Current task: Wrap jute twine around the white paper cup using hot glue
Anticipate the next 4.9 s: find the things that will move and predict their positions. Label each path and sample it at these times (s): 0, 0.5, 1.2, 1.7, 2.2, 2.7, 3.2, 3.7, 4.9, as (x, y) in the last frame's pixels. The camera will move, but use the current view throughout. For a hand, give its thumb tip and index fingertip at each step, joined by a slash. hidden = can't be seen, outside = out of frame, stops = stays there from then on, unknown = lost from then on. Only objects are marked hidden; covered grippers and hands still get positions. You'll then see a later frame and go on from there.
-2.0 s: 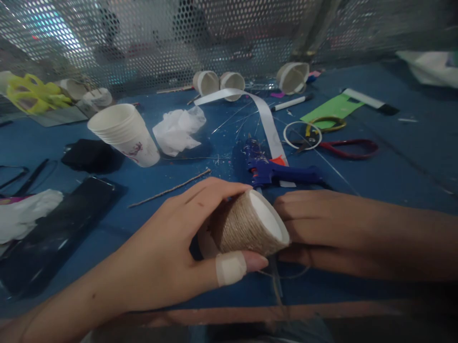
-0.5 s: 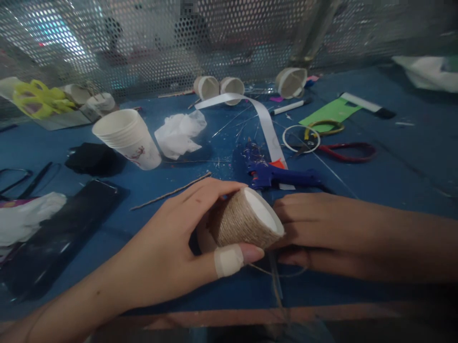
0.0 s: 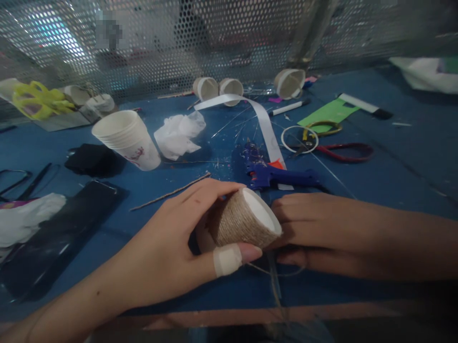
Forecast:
left hand: (257, 249)/(250, 198) (258, 249)/(249, 199) (253, 250)/(250, 200) (262, 254)/(250, 198) (261, 255)/(250, 197) (255, 256)/(250, 198) (255, 259)/(253, 196) (263, 260)/(251, 194) (262, 257)/(252, 195)
right hand: (282, 256)/(267, 259) (281, 255)/(268, 257) (280, 257)/(264, 252) (279, 257)/(265, 253) (280, 259)/(265, 254) (280, 258)/(268, 255) (277, 257)/(267, 257) (278, 258)/(267, 257) (280, 259)/(261, 252)

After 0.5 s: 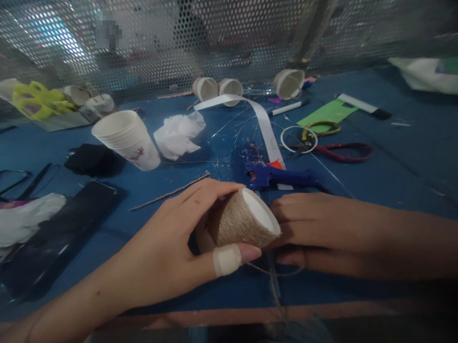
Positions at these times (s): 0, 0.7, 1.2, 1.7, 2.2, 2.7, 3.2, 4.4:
left hand: (258, 249)/(249, 199) (252, 250)/(250, 200) (261, 254)/(249, 198) (260, 255)/(249, 197) (254, 255)/(250, 198) (254, 258)/(252, 196) (262, 260)/(251, 194) (261, 256)/(251, 195)

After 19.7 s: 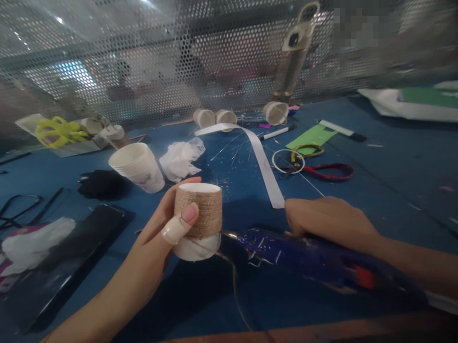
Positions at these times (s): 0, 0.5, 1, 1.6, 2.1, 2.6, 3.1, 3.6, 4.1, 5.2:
blue hot glue gun: (313, 259) (317, 262) (318, 266) (317, 266) (316, 263) (315, 261) (321, 263) (298, 231) (276, 210) (260, 202)
jute twine strand: (234, 273) (234, 273) (234, 273) (234, 273) (234, 273) (234, 273) (234, 273) (234, 273) (234, 273) (243, 233)
left hand: (197, 195)/(197, 180) (197, 198)/(197, 183) (199, 199)/(200, 183) (202, 196)/(202, 184) (210, 200)/(204, 184) (199, 207)/(195, 179) (197, 196)/(200, 185) (190, 192)/(195, 181) (201, 199)/(201, 184) (209, 197)/(204, 185)
right hand: (290, 225)/(292, 240) (292, 226)/(289, 242) (289, 226)/(291, 245) (282, 232)/(286, 244) unknown

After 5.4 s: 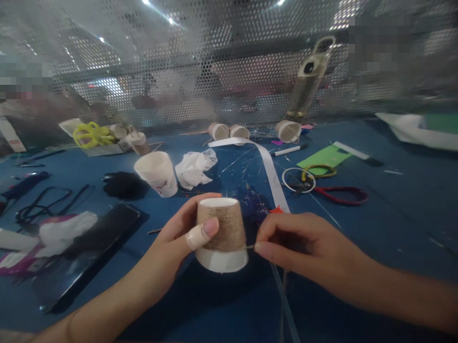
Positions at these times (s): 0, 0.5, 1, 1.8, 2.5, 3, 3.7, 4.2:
twine-wrapped paper cup: (221, 233) (226, 240) (242, 227) (235, 236) (234, 232) (204, 209) (207, 208) (215, 216)
blue hot glue gun: (269, 218) (269, 218) (269, 218) (269, 218) (269, 218) (269, 218) (305, 196) (326, 239)
jute twine strand: (252, 247) (256, 252) (297, 285) (259, 258) (261, 247) (236, 261) stops
left hand: (223, 212)/(220, 200) (226, 218)/(225, 202) (254, 202)/(247, 193) (235, 207)/(240, 202) (230, 203)/(238, 199) (195, 179)/(211, 179) (198, 185)/(213, 185) (207, 187)/(222, 194)
right hand: (251, 248)/(268, 263) (255, 250)/(275, 267) (263, 243)/(274, 258) (253, 250)/(298, 266) (257, 240)/(309, 263) (282, 208)/(268, 201) (287, 206)/(299, 212) (285, 239)/(301, 254)

